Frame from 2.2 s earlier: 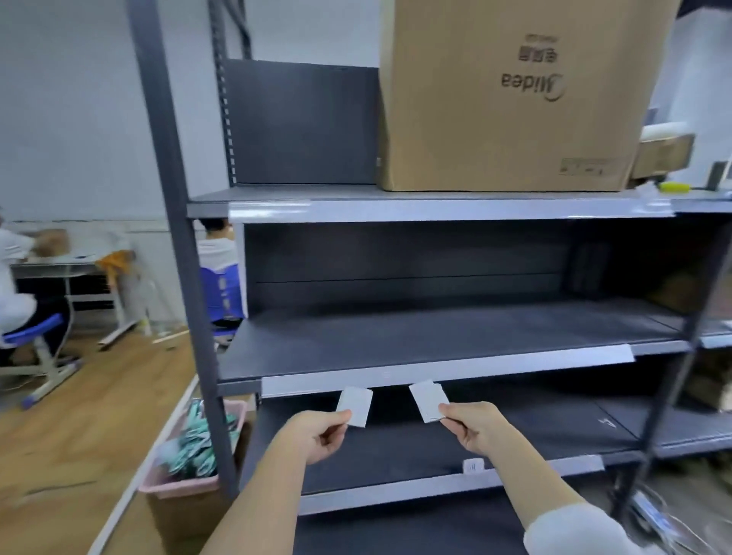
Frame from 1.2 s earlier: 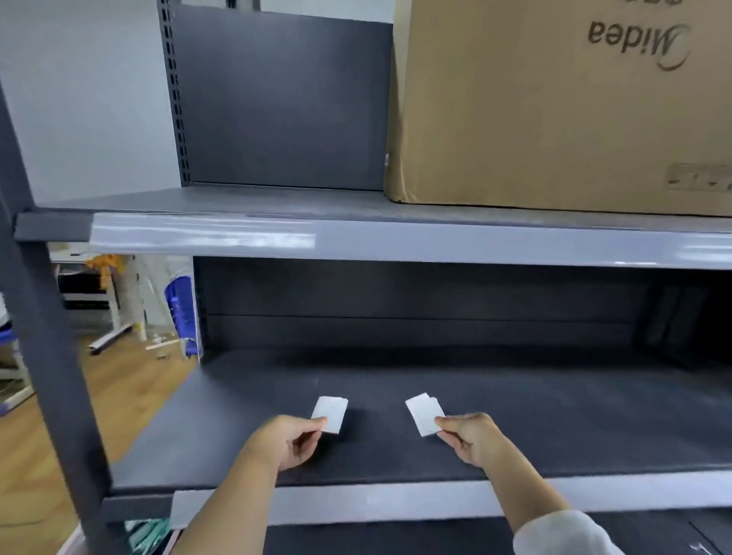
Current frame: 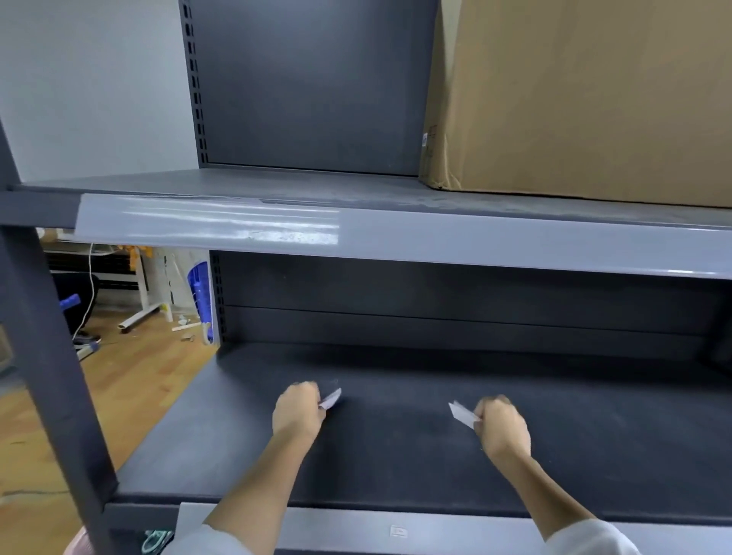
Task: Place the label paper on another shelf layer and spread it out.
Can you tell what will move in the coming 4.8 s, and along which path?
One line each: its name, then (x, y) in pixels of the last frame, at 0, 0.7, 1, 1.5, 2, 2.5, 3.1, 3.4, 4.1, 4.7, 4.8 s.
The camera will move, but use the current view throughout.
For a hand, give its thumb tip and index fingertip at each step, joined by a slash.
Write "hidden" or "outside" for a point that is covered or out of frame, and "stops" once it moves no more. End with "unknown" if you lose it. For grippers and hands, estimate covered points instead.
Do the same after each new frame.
stack of white paper labels: (331, 399) (341, 424) (340, 424) (342, 423) (341, 425) (337, 425) stops
stack of white paper labels: (463, 414) (452, 427) (453, 429) (453, 430) (456, 433) (453, 439) stops
white paper label 04: hidden (341, 423) (340, 423) (341, 422) (342, 424) (339, 424) (340, 424) (341, 425) (352, 434) (361, 445) (361, 445)
white paper label 07: hidden hidden hidden hidden (461, 429) (466, 416) (486, 417) stops
left hand: (313, 405)/(313, 408) (334, 436)/(331, 435) (333, 439)/(327, 433) (337, 438)/(331, 427) (347, 436)/(339, 418) (337, 432)/(327, 419) (336, 435)/(326, 421) (337, 438)/(325, 420) (350, 446)/(340, 423) (337, 433)/(318, 414) (334, 434)/(319, 416)
right hand: (487, 421)/(479, 418) (463, 437)/(478, 453) (475, 433)/(478, 448) (478, 476)/(479, 464) (469, 497)/(477, 476) (488, 435)/(486, 441) (508, 430)/(507, 449) (478, 434)/(474, 428) (466, 444)/(458, 436) (463, 448)/(451, 419) (463, 451)/(454, 424)

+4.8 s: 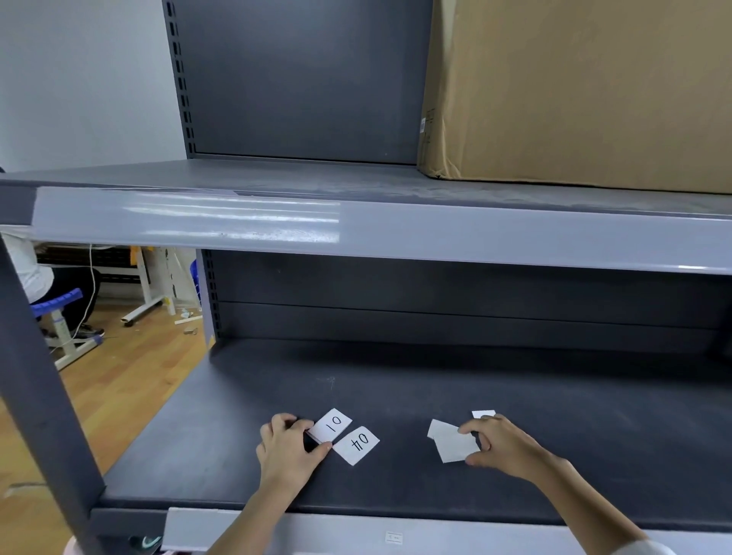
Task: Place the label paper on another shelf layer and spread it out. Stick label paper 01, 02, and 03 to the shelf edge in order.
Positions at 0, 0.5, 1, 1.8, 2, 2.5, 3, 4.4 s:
white paper label 01: (329, 426) (327, 425) (344, 427) (313, 447) (303, 447) (277, 446) (278, 446) outside
white paper label 02: hidden hidden (326, 425) (326, 425) (326, 425) (321, 427) (325, 421) outside
white paper label 05: hidden (447, 436) (448, 436) (424, 404) (422, 408) stops
white paper label 06: (456, 445) (455, 408) stops
left hand: (329, 435)/(314, 416) (324, 431)/(312, 411) (339, 441)/(330, 416) (307, 463)/(302, 433) (303, 463)/(293, 434) (268, 465)/(273, 455) (272, 451)/(264, 449) outside
right hand: (462, 452)/(454, 423) (472, 399)/(484, 413) (448, 440)/(456, 415) (435, 399)/(441, 422) (443, 404)/(450, 420) (337, 420)/(325, 397) (335, 419)/(335, 405) outside

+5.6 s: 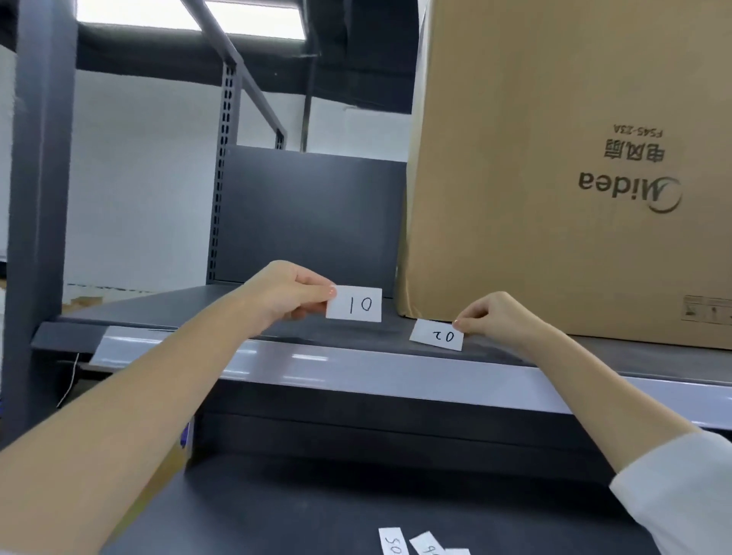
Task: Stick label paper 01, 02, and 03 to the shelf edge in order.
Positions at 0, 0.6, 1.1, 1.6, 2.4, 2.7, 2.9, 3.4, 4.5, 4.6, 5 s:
white paper label 01: (355, 303) (346, 279) (340, 276) (305, 325) (288, 327) (272, 343) (269, 351) stops
left hand: (333, 294)/(343, 294) (329, 294)/(338, 284) (333, 298)/(338, 298) (271, 323)/(272, 329) (246, 337)/(250, 342) (234, 335)/(242, 341) (236, 338)/(242, 341) (253, 322)/(256, 328) (495, 386)/(498, 362) (484, 393)/(485, 381) (471, 396)/(481, 381)
right hand: (452, 324)/(449, 333) (433, 313)/(433, 323) (354, 287)/(353, 294) (328, 310)/(319, 315) (307, 309)/(297, 315) (290, 327)/(280, 336) (289, 333)/(282, 343) (302, 324)/(298, 329) (486, 325)/(462, 322) (464, 324)/(431, 314) (440, 329)/(401, 337)

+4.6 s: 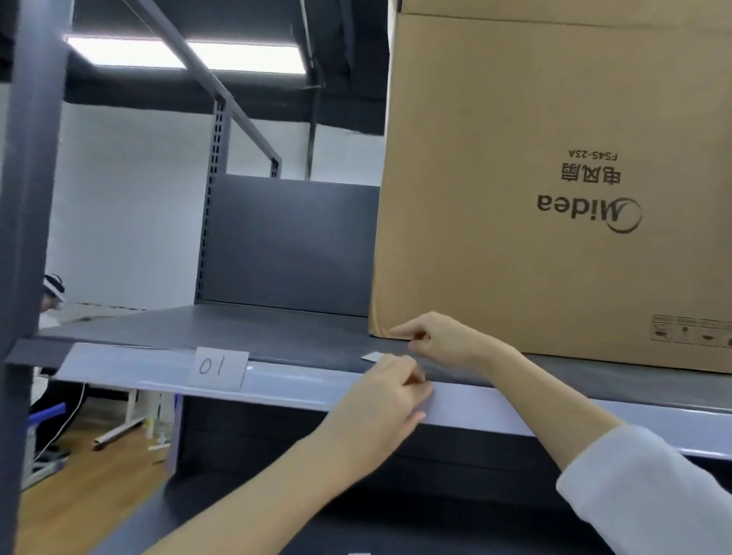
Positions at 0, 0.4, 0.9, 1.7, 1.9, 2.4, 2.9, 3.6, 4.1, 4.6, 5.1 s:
white paper label 02: (375, 357) (377, 356) (389, 359) (465, 338) (545, 337) (564, 369) (539, 377) (538, 407) stops
left hand: (419, 409)/(424, 398) (409, 413)/(420, 397) (408, 404)/(419, 392) (437, 398)/(448, 385) (501, 412)/(501, 397) (506, 374)/(508, 378) (500, 377)/(502, 382) (495, 373)/(497, 377) outside outside outside
right hand: (414, 342)/(386, 332) (391, 347)/(356, 355) (391, 354)/(370, 365) (467, 324)/(473, 321) (556, 332)/(540, 320) (568, 350)/(570, 360) (547, 360)/(537, 367) (551, 385)/(540, 388) outside outside outside

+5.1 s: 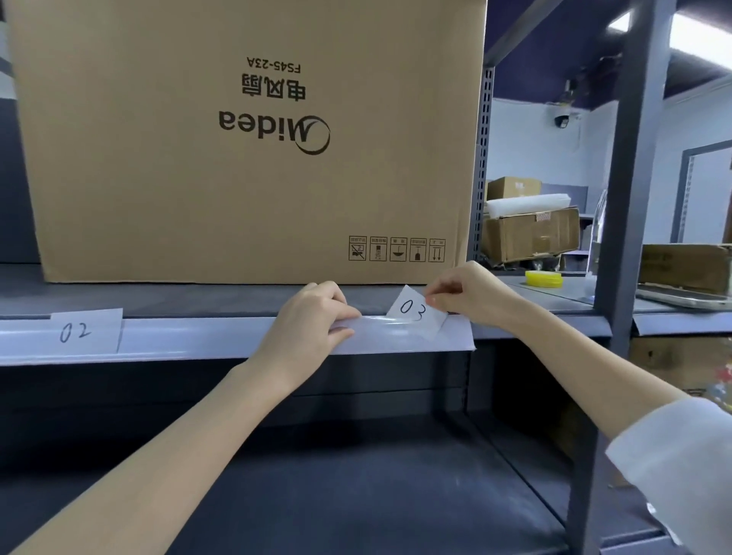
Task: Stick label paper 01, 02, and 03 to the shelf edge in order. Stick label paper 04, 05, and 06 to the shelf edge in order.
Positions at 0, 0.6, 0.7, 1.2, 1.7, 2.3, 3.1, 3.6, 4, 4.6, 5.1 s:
white paper label 03: (416, 312) (408, 327) (408, 328) (406, 328) (406, 328) (406, 328) hidden hidden hidden hidden hidden
left hand: (354, 316)/(364, 301) (356, 316)/(363, 299) (355, 316)/(363, 300) (313, 312)/(306, 270) outside/(78, 518) outside outside outside outside outside outside
right hand: (427, 298)/(422, 302) (407, 304)/(405, 312) (407, 306)/(406, 314) (405, 300)/(398, 289) (296, 532)/(311, 463) outside (43, 537)/(63, 517) outside outside outside (80, 497)/(94, 476)

